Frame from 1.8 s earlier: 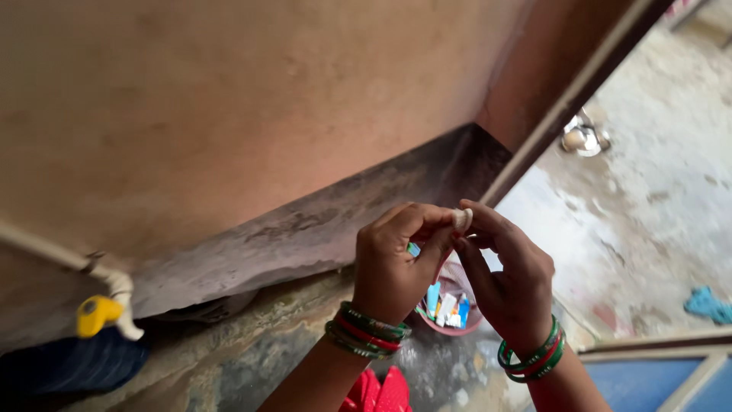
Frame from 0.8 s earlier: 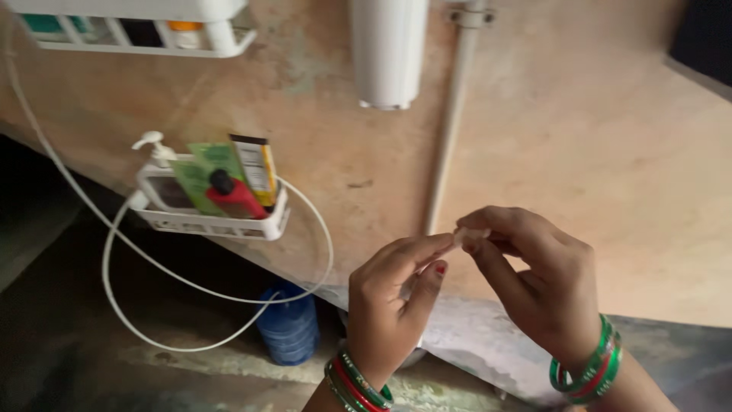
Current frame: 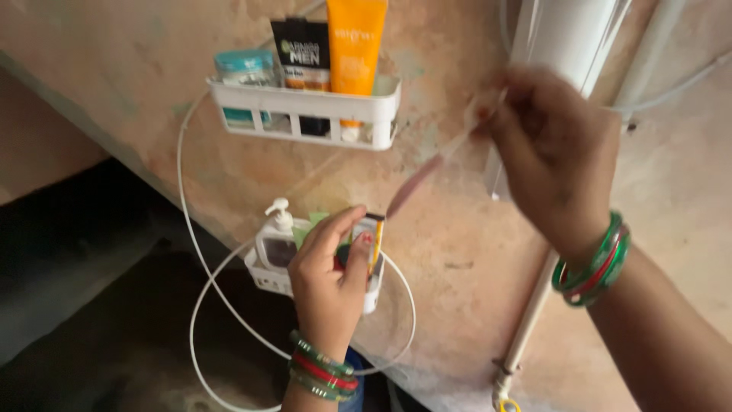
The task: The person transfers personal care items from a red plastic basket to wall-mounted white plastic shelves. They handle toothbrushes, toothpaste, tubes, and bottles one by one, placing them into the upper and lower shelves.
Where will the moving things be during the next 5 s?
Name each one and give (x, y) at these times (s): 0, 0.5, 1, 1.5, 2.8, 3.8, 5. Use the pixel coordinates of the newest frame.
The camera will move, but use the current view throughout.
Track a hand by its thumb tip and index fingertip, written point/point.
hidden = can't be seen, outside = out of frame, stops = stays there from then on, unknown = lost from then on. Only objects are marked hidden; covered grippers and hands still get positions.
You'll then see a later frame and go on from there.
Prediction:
pink and white toothbrush: (440, 158) (383, 47) (366, 101) (371, 117) stops
left hand: (359, 240)/(356, 212) (387, 206)/(359, 156) (395, 199)/(364, 147) (410, 196)/(377, 139) outside outside outside
right hand: (496, 109)/(498, 88) outside (362, 104)/(365, 78) (402, 117)/(408, 71) outside outside outside

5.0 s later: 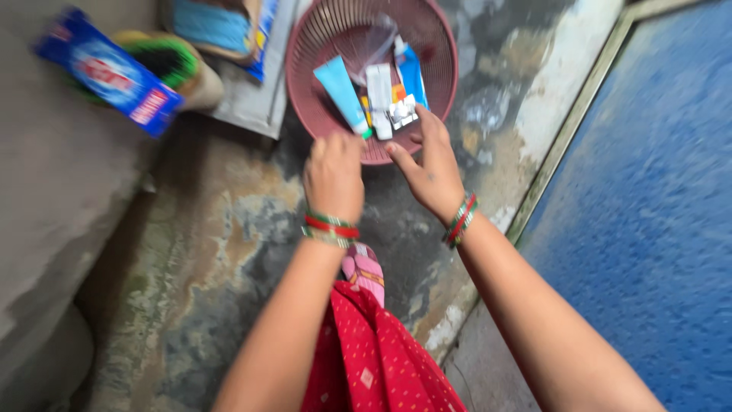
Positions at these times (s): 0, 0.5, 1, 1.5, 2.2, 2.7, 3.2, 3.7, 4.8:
left hand: (353, 157)/(359, 144) outside unknown

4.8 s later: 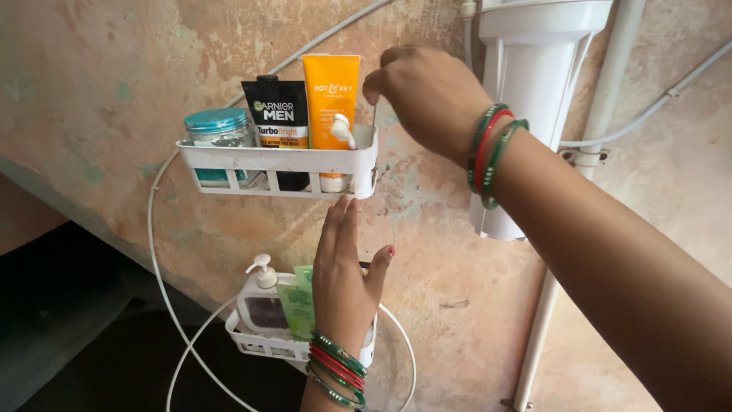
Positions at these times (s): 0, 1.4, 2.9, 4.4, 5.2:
metal tongue cleaner with blue tips: (375, 124) (392, 167) hidden hidden hidden
left hand: (391, 247)/(351, 199) (401, 249)/(355, 200) outside outside outside
right hand: (403, 91)/(373, 94) (383, 117)/(385, 113) unknown

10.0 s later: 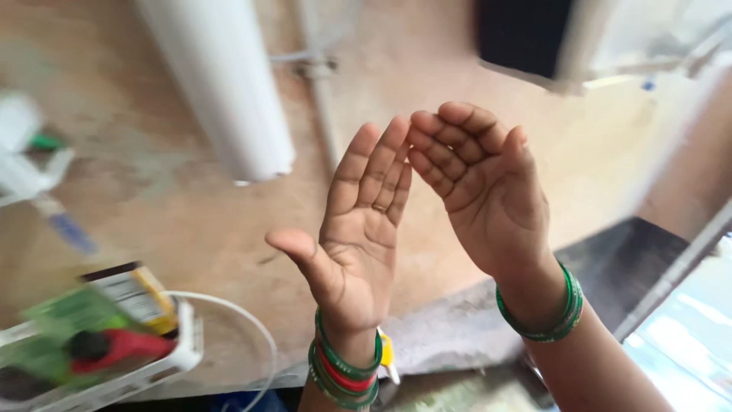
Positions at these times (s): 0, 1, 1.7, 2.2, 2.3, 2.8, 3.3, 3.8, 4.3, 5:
light blue Dot & Key tube: hidden outside outside outside outside outside outside outside outside (712, 250)
left hand: (268, 239)/(371, 135) (676, 323)/outside (656, 400)/outside outside outside outside outside outside/(698, 401) outside (640, 267)/(609, 216)
right hand: (529, 129)/(452, 112) outside outside outside outside outside outside outside outside (670, 295)/(663, 239)

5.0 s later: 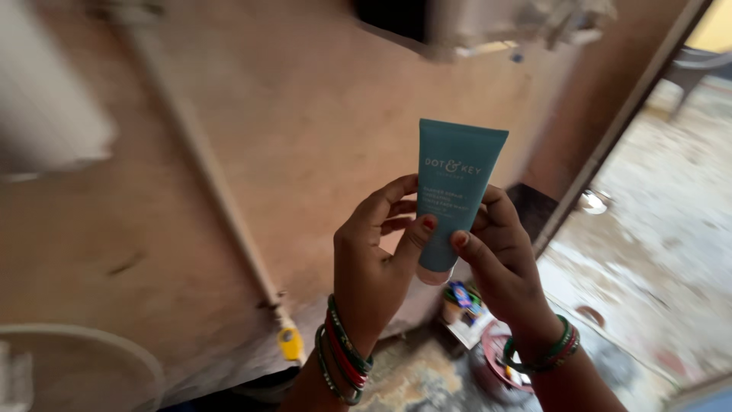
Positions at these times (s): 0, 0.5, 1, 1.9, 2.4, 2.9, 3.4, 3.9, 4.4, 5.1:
light blue Dot & Key tube: (453, 195) (124, 246) outside outside outside outside outside outside outside hidden
left hand: (432, 213)/(418, 177) (97, 285)/(70, 239) outside outside outside outside outside outside (79, 377)/(121, 292) (448, 271)/(505, 236)
right hand: (458, 234)/(458, 194) (169, 279)/(159, 224) outside outside outside outside outside outside (247, 271)/(195, 254) (669, 271)/(565, 235)

